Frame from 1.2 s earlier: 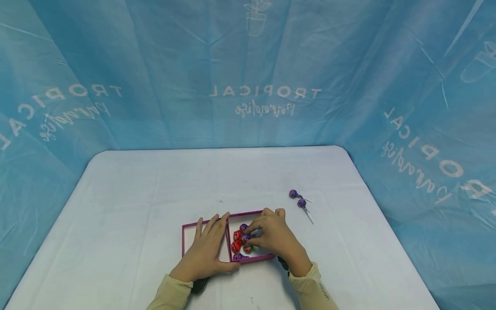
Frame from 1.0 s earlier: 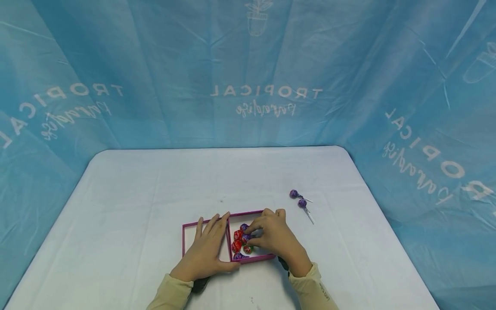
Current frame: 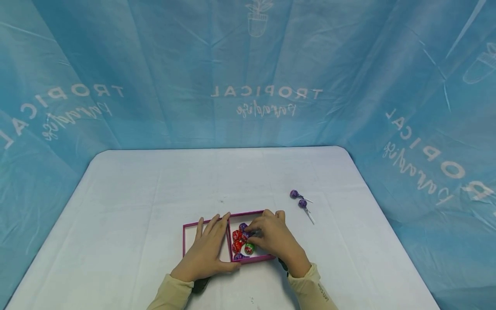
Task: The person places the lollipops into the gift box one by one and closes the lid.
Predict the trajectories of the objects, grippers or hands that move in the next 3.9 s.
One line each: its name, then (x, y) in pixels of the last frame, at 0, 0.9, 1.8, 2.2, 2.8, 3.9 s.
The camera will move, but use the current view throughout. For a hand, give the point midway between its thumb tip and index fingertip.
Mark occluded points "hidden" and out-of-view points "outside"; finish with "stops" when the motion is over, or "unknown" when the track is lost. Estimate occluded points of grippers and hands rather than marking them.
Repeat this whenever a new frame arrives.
right hand: (246, 237) (246, 237) (250, 232) (266, 218) (297, 197) (303, 200)

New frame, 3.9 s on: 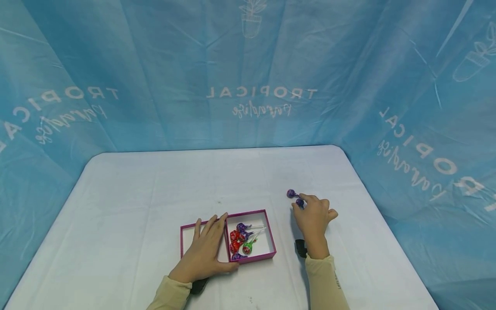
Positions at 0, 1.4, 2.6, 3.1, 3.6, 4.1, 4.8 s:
purple lollipop: (300, 202) (299, 202) (297, 200) (281, 198) (271, 204) (261, 214) (247, 229)
right hand: (299, 199) (303, 203) (301, 202) (283, 199) (272, 207) (262, 217) (249, 232)

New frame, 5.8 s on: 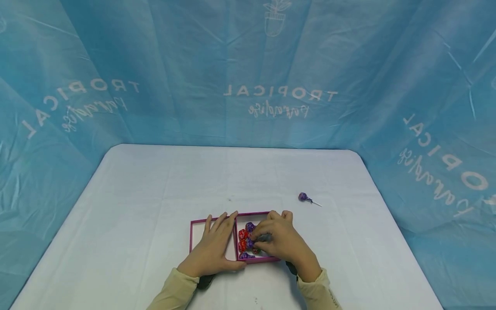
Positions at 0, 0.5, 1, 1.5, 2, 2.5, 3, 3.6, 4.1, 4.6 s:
right hand: (253, 245) (255, 246) (260, 229) (275, 210) (296, 198) (305, 195) (306, 196) (305, 196) (305, 197) (300, 199)

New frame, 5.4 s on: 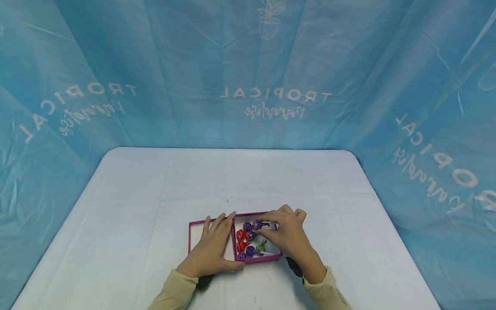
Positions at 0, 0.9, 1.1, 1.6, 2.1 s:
purple lollipop: (257, 225) (251, 243) stops
right hand: (258, 226) (250, 244) stops

